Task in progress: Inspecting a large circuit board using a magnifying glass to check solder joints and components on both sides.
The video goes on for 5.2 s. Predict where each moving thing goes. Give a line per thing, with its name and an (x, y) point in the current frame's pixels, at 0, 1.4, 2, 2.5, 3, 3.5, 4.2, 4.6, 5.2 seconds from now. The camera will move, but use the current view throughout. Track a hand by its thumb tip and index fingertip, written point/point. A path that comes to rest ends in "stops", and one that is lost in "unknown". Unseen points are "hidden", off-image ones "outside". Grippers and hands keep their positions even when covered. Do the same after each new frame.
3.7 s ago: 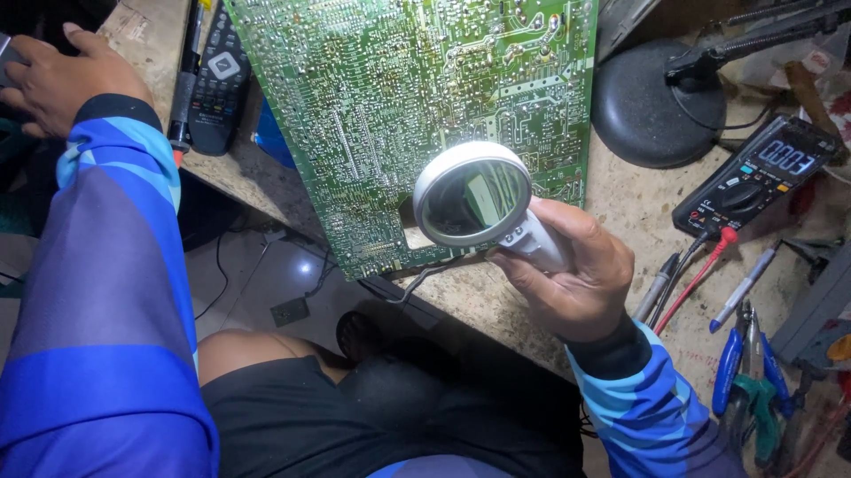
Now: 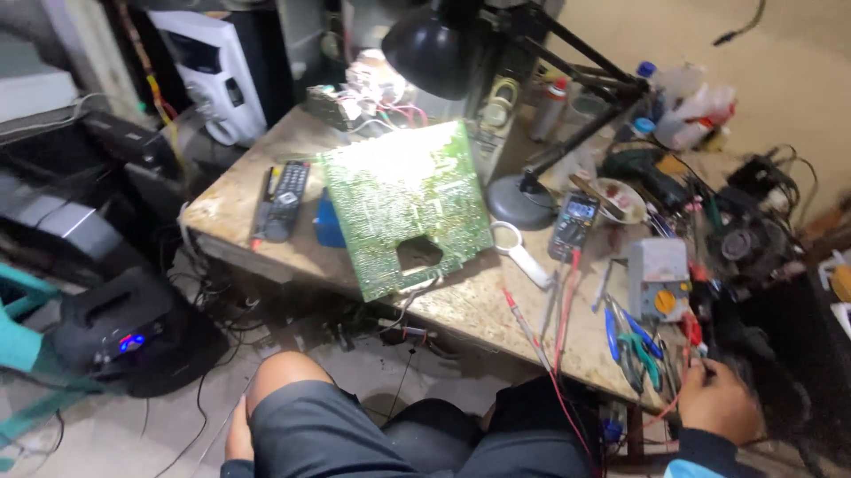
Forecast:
large circuit board: (406, 206) (423, 209) (414, 179) (408, 183) (368, 185) (400, 213) (396, 215) stops
left hand: (242, 424)/(253, 437) (361, 276)/(357, 252) (349, 198)/(387, 177) (373, 196)/(363, 199) (284, 220)/(314, 179) (378, 280)/(394, 267) (334, 309)/(313, 296) (276, 337)/(254, 328) (271, 336)/(251, 333)
right hand: (697, 366)/(699, 367) (481, 153)/(478, 160) (447, 200)/(420, 210) (359, 195)/(363, 202) (483, 188)/(483, 176) (446, 129)/(441, 135) (465, 176)/(452, 175) (459, 186)/(442, 182) (454, 191)/(444, 187)

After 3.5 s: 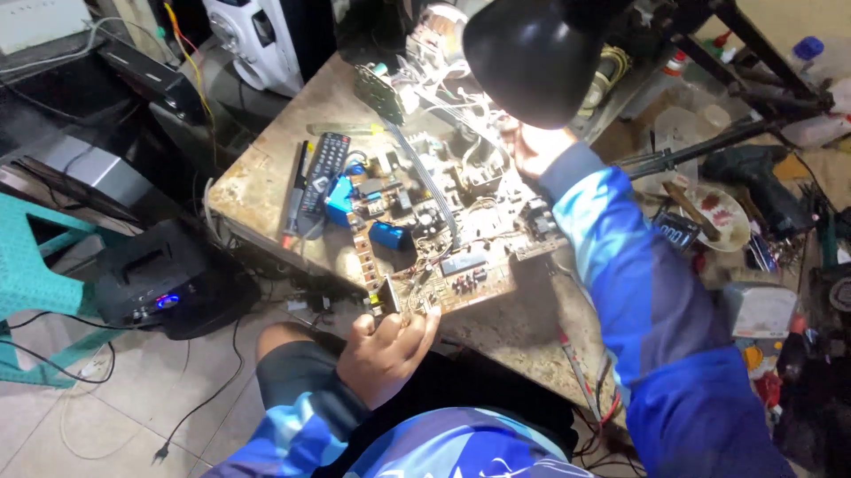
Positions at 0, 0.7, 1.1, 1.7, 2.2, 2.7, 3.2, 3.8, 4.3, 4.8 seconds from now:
left hand: (416, 327)/(435, 312) (362, 337)/(340, 323) (301, 329)/(278, 317) (296, 326)/(275, 320) (304, 325)/(288, 328) (300, 326)/(287, 327) (301, 334)/(289, 327) (352, 223)/(351, 216) (385, 200)/(388, 198) (392, 196)/(401, 183)
right hand: (512, 106)/(504, 114) (533, 192)/(516, 185) (523, 204)/(501, 191) (516, 205)/(502, 195) (467, 249)/(461, 228) (456, 252)/(451, 230) (471, 341)/(476, 329) (487, 345)/(493, 322) stops

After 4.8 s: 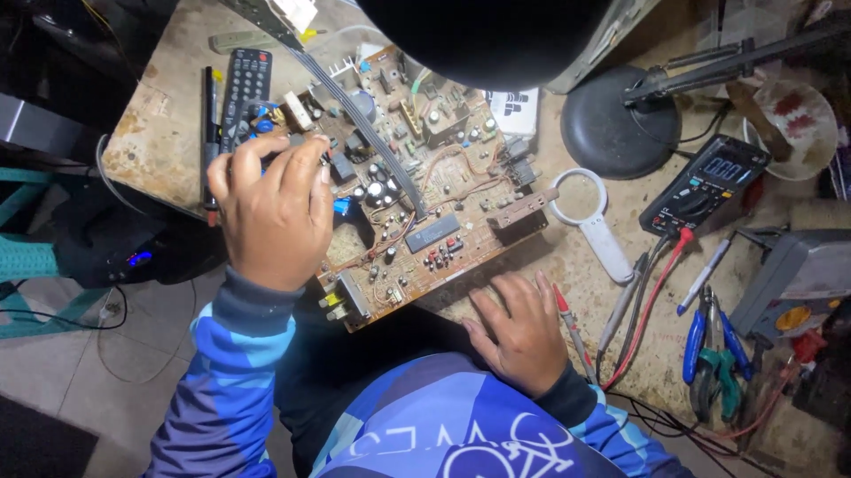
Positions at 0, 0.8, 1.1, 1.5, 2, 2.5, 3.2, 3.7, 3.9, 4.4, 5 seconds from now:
left hand: (317, 169)/(326, 149) (430, 247)/(438, 239) (445, 236)/(432, 252) (448, 236)/(434, 249) (430, 230)/(428, 257) (399, 262)/(394, 256) (368, 290)/(358, 264) (379, 271)/(379, 255) (383, 274)/(380, 249) (225, 272)/(222, 263) (264, 283)/(259, 286)

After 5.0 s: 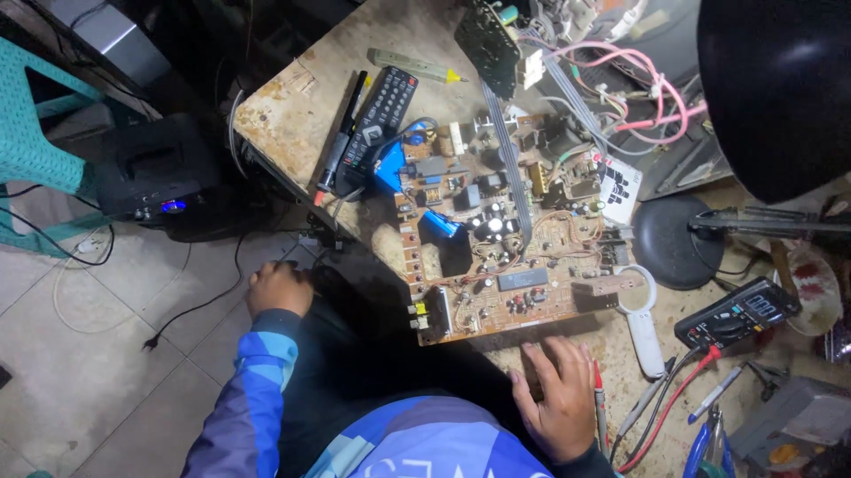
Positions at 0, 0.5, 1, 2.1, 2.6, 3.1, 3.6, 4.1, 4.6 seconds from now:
left hand: (304, 272)/(293, 273) (298, 263)/(293, 256) (333, 236)/(324, 233) unknown

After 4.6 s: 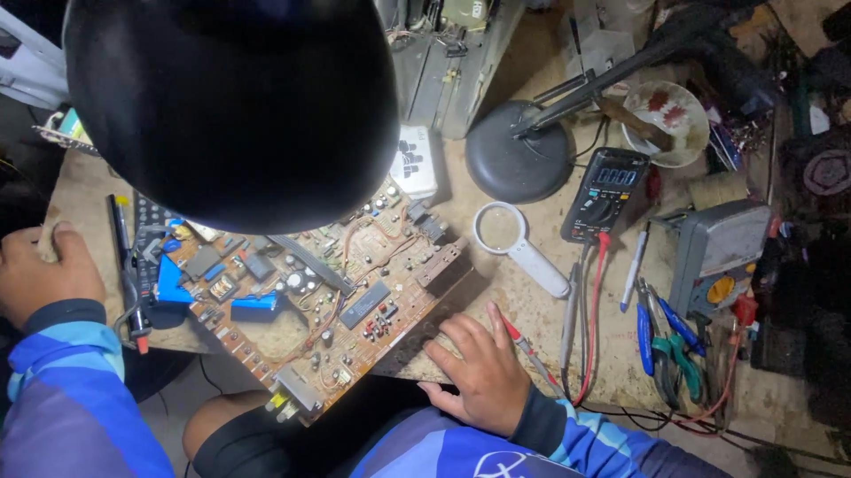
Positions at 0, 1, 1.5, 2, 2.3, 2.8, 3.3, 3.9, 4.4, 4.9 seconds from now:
red-tipped multimeter probe: (528, 352) (528, 352) (528, 352) (528, 352) (528, 352) (574, 315) (583, 336) stops

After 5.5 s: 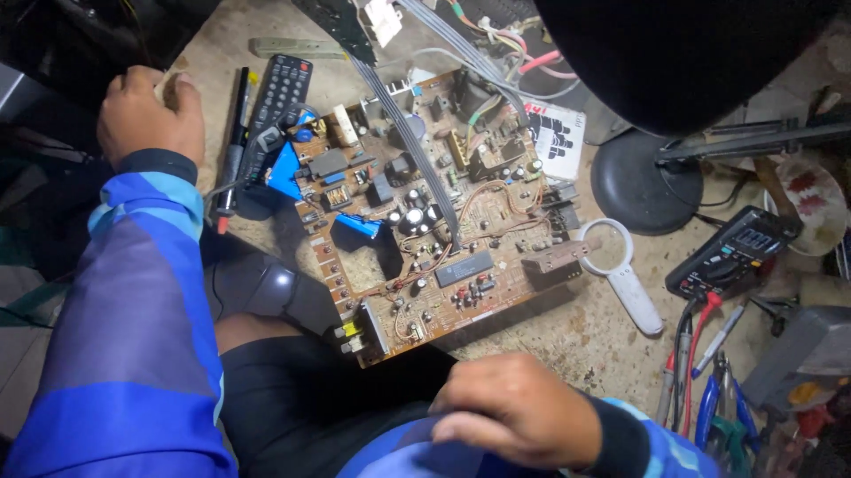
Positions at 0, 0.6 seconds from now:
right hand: (436, 430)/(439, 417) (463, 279)/(448, 218)

